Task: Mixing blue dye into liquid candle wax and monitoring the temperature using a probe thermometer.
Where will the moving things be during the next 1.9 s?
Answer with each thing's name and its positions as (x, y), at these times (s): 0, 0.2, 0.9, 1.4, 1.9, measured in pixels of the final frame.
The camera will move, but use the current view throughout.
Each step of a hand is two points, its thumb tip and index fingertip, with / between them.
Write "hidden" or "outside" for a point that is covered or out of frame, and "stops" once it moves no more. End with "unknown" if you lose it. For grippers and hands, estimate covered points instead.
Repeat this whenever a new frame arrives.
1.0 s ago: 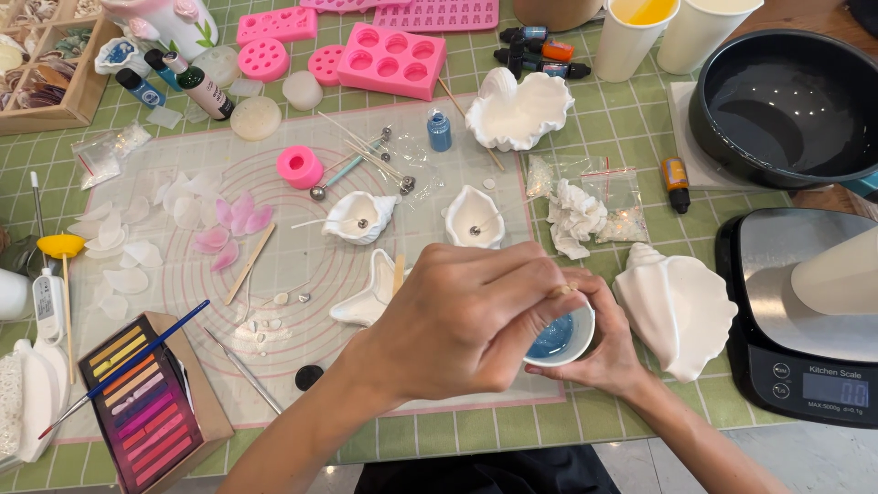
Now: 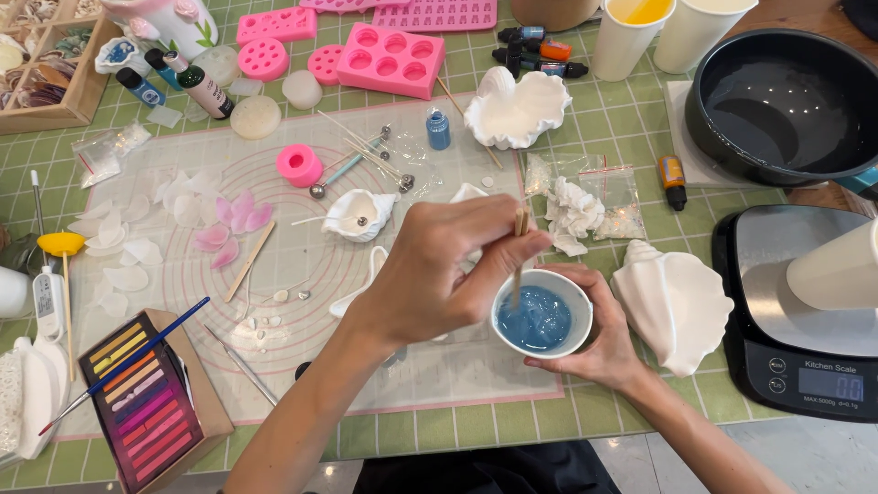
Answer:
wooden stirring stick: (519, 261) (526, 250) (522, 281) (537, 269) (530, 275)
left hand: (540, 245)/(513, 248) (542, 227)/(517, 234) (544, 258)/(523, 264) (551, 281)/(529, 281) (543, 284)/(525, 283)

